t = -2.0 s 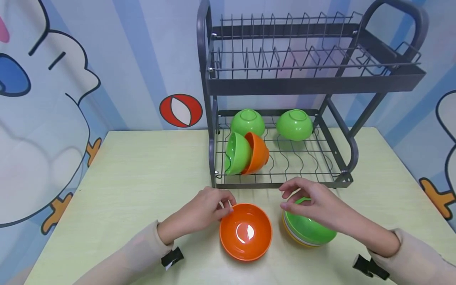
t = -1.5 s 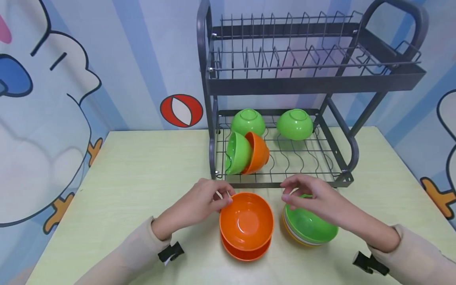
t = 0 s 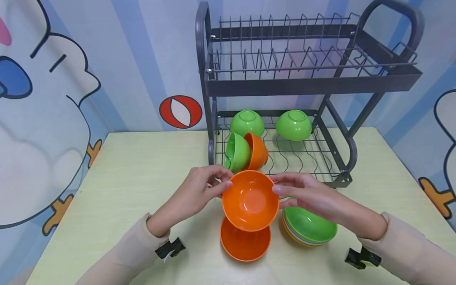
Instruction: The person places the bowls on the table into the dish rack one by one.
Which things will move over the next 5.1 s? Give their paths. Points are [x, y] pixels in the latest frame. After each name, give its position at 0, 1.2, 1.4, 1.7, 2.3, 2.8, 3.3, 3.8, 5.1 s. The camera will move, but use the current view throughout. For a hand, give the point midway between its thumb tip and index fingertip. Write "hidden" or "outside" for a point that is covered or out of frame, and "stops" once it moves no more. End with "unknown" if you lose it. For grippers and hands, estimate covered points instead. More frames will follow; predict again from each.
orange plastic bowl: [251, 200] [254, 199] [256, 195] [261, 194] [265, 192] [273, 189] [284, 182] [289, 175] [286, 153]
left hand: [232, 180] [234, 178] [232, 173] [220, 159] [205, 146] [212, 149] [214, 152] stops
right hand: [267, 181] [267, 182] [270, 181] [273, 182] [279, 181] [287, 178] [297, 172] [301, 166] [291, 144]

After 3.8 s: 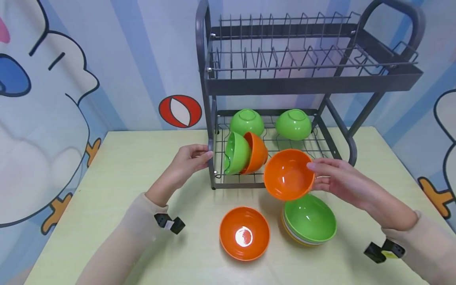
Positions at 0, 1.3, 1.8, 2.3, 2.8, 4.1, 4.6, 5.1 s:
orange plastic bowl: [289, 175] [285, 152] [280, 149] [275, 150] [272, 151] stops
left hand: [214, 152] [213, 152] [213, 152] [213, 152] [213, 152] [214, 152] [213, 151] [205, 160]
right hand: [301, 165] [291, 144] [282, 141] [274, 141] [270, 142] [270, 143] [274, 141] [282, 141]

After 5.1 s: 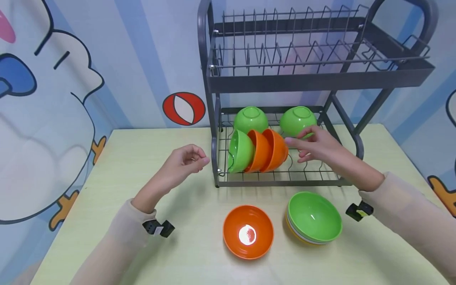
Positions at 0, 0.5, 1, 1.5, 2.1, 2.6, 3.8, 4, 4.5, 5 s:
orange plastic bowl: [248, 232] [248, 232] [248, 232] [248, 232] [248, 232] [247, 232] [260, 197] [262, 187] [269, 175] [270, 171]
left hand: [209, 159] [218, 182] [230, 199] [235, 207] [235, 207] [234, 208] [240, 180] [242, 174] [244, 164] [245, 161]
right hand: [287, 139] [295, 142] [298, 145] [299, 147] [297, 151] [297, 153] [291, 160] [288, 161] [286, 161] [284, 162]

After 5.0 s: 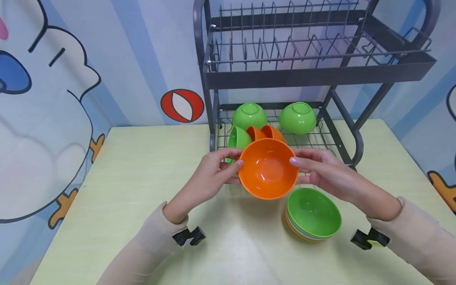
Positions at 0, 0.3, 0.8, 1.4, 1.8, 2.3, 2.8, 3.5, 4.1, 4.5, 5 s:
orange plastic bowl: [268, 169] [268, 168] [272, 167] [282, 163] [287, 161] [299, 154] [310, 147] [316, 141] [305, 144] [299, 145] [294, 145]
left hand: [244, 158] [243, 158] [233, 151] [211, 138] [211, 139] [214, 141] stops
right hand: [282, 160] [281, 159] [286, 157] [294, 154] [300, 152] [311, 147] [321, 140] [324, 136] [310, 136] [301, 136] [294, 136]

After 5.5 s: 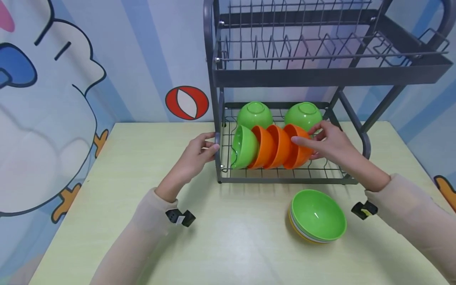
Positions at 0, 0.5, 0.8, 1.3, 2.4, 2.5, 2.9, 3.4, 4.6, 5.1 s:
left hand: [218, 140] [218, 141] [218, 141] [218, 142] [240, 167] [245, 172] [265, 185] [280, 190] [292, 197] [288, 202]
right hand: [296, 137] [293, 139] [294, 140] [297, 140] [316, 145] [317, 146] [320, 155] [329, 169] [336, 186] [341, 188]

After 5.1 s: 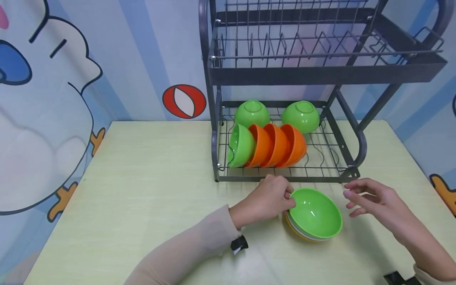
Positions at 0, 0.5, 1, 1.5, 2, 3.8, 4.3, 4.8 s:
green plastic bowl: [316, 213] [317, 212] [322, 203] [330, 192] [332, 188] hidden hidden [339, 173]
left hand: [285, 200] [288, 193] [288, 185] [295, 178] [296, 175] [281, 165] [253, 151] [221, 136]
right hand: [337, 186] [338, 184] [342, 176] [347, 173] [345, 174] unknown

